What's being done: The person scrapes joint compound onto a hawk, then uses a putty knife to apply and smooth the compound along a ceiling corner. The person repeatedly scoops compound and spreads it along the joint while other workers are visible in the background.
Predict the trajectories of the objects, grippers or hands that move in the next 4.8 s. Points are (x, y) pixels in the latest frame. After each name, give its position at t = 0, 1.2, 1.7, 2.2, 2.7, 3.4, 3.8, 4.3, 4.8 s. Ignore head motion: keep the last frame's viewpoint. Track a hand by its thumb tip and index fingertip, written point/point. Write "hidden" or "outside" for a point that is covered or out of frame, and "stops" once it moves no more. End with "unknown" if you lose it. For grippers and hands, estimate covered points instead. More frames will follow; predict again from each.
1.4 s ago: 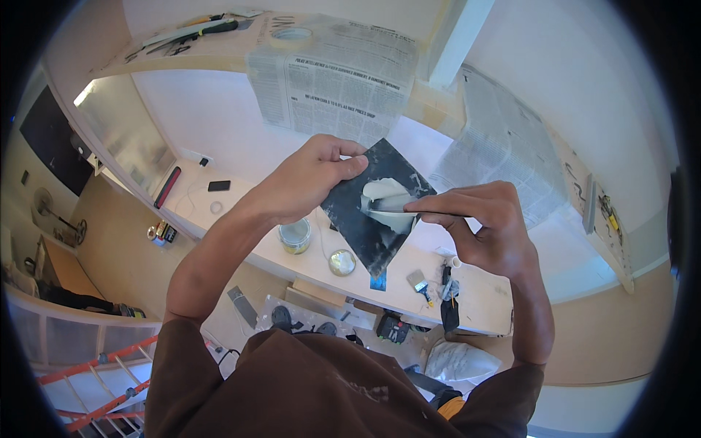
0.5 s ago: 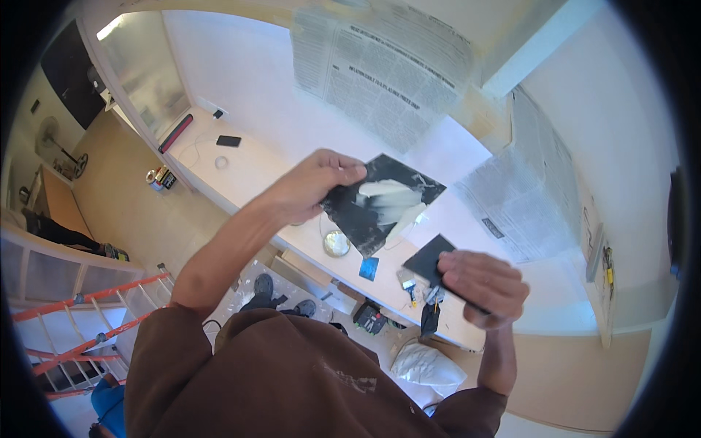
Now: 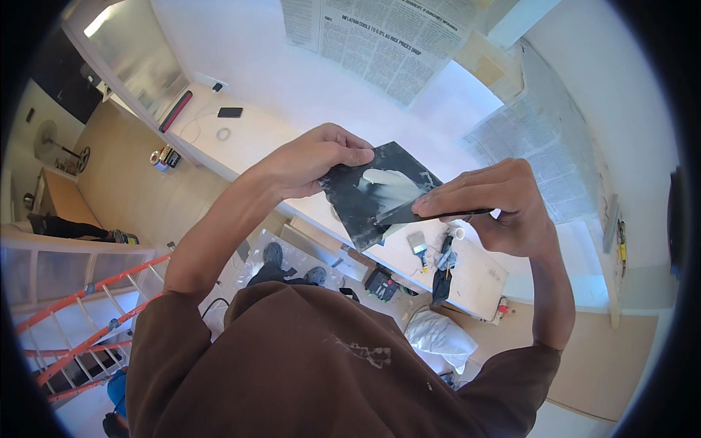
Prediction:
dark rectangular putty hawk plate: (378, 195) outside outside outside outside outside outside outside outside
black putty knife: (422, 212) outside hidden hidden hidden hidden hidden hidden outside
left hand: (372, 152)/(379, 162) outside outside outside outside outside outside outside outside

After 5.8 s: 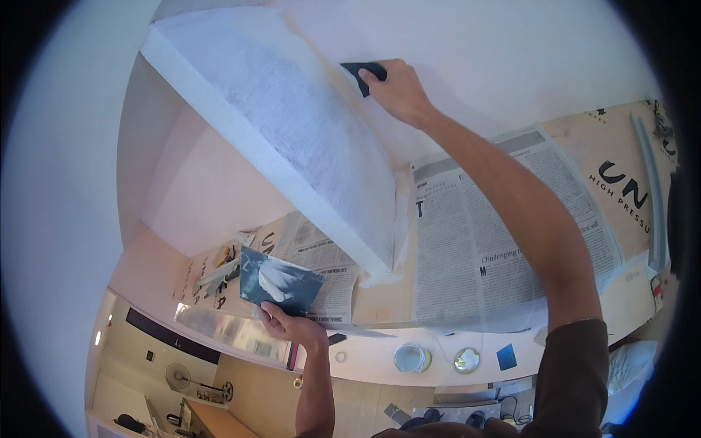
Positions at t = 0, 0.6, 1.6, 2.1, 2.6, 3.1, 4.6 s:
black putty knife: (364, 74) (342, 86) (354, 90) (342, 109) (350, 75) (366, 100) (342, 82)
right hand: (363, 72)/(367, 73) (342, 89)/(341, 91) (356, 91)/(354, 89) (343, 112)/(341, 107) (351, 76)/(352, 77) (367, 101)/(367, 100) (341, 89)/(341, 91)

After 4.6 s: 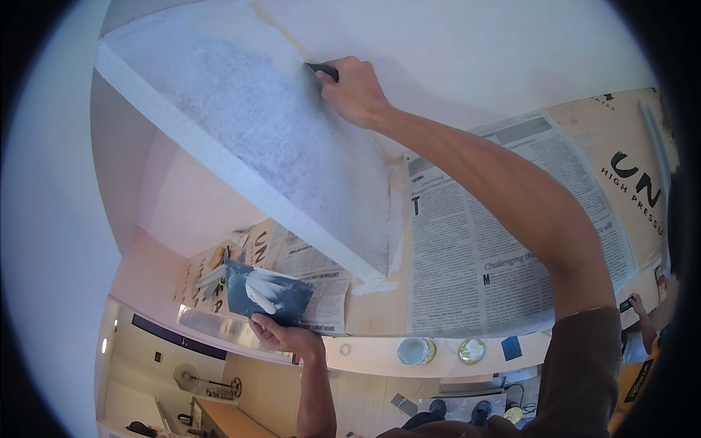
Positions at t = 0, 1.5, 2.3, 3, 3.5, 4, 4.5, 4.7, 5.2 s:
dark rectangular putty hawk plate: (268, 293) (267, 293) (348, 402) (358, 437) (366, 437) (402, 429) (415, 419) (399, 425) (362, 427)
black putty knife: (322, 71) (271, 108) (337, 433) outside outside outside outside (382, 425) (391, 416)
left hand: (252, 318)/(262, 306) (253, 316)/(261, 303) (317, 388)/(338, 376) (336, 416)/(353, 419) (348, 414)/(363, 416) (389, 409)/(403, 409) (406, 411)/(416, 412) (381, 408)/(393, 409) (341, 421)/(349, 409)
right hand: (322, 78)/(323, 81) (279, 104)/(271, 91) outside outside outside outside (383, 437)/(377, 437) (377, 419)/(379, 414) (384, 408)/(390, 403)

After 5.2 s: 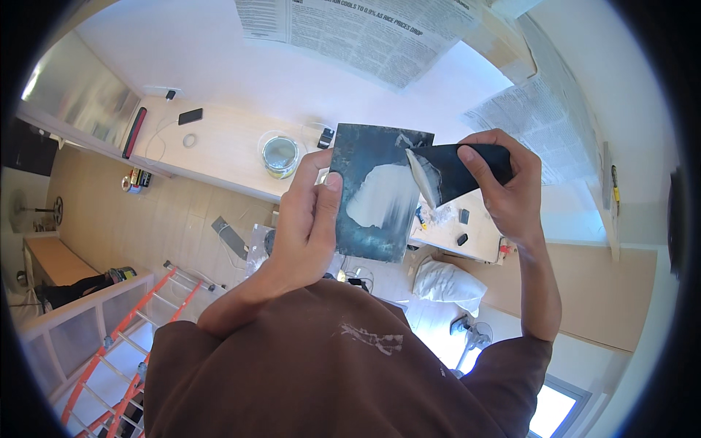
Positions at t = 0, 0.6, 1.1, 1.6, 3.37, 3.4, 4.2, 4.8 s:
dark rectangular putty hawk plate: (380, 192) (376, 174) (362, 153) (390, 200) (340, 200) (342, 190) outside outside
black putty knife: (458, 171) (422, 174) (389, 187) (430, 213) (443, 190) (472, 171) outside outside
left hand: (335, 176)/(343, 157) (349, 176)/(350, 154) (337, 162)/(338, 141) (362, 155)/(383, 154) (337, 168)/(346, 174) (332, 156)/(341, 159) outside outside
right hand: (461, 152)/(460, 149) (427, 158)/(426, 154) (407, 167)/(405, 165) (438, 250)/(435, 244) (443, 183)/(429, 177) (483, 162)/(467, 152) outside outside

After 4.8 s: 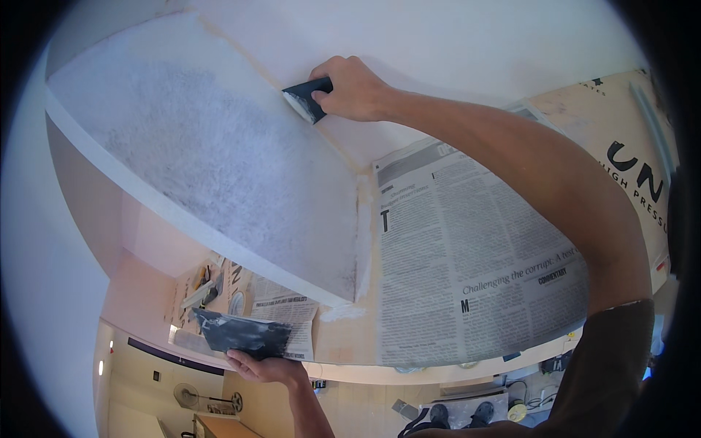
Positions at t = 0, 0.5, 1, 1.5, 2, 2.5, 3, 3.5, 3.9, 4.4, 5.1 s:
black putty knife: (308, 97) (301, 103) (300, 113) (314, 101) (296, 100) (276, 112) (322, 117) (312, 125) (347, 112) (332, 132) (335, 177)
right hand: (319, 94)/(317, 85) (309, 102)/(306, 99) (302, 117)/(301, 110) (321, 104)/(312, 97) (302, 100)/(300, 95) (292, 110)/(283, 103) (331, 117)/(325, 111) (316, 134)/(313, 123) (348, 119)/(348, 110) (338, 138)/(339, 132) (346, 177)/(340, 169)

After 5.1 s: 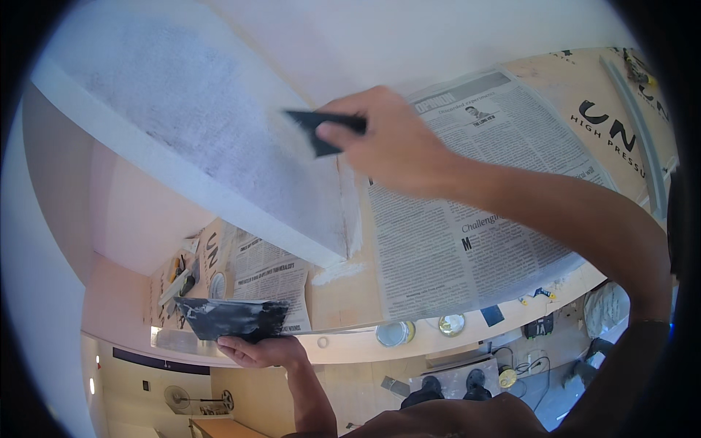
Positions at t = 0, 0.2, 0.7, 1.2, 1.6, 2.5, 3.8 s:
black putty knife: (323, 128) (345, 88) (314, 99) (311, 110) (352, 108) (319, 114) (314, 107)
right hand: (336, 125)/(326, 121) (353, 92)/(346, 90) (321, 105)/(319, 102) (314, 120)/(311, 107) (354, 118)/(342, 115) (323, 126)/(322, 114) (320, 113)/(311, 107)

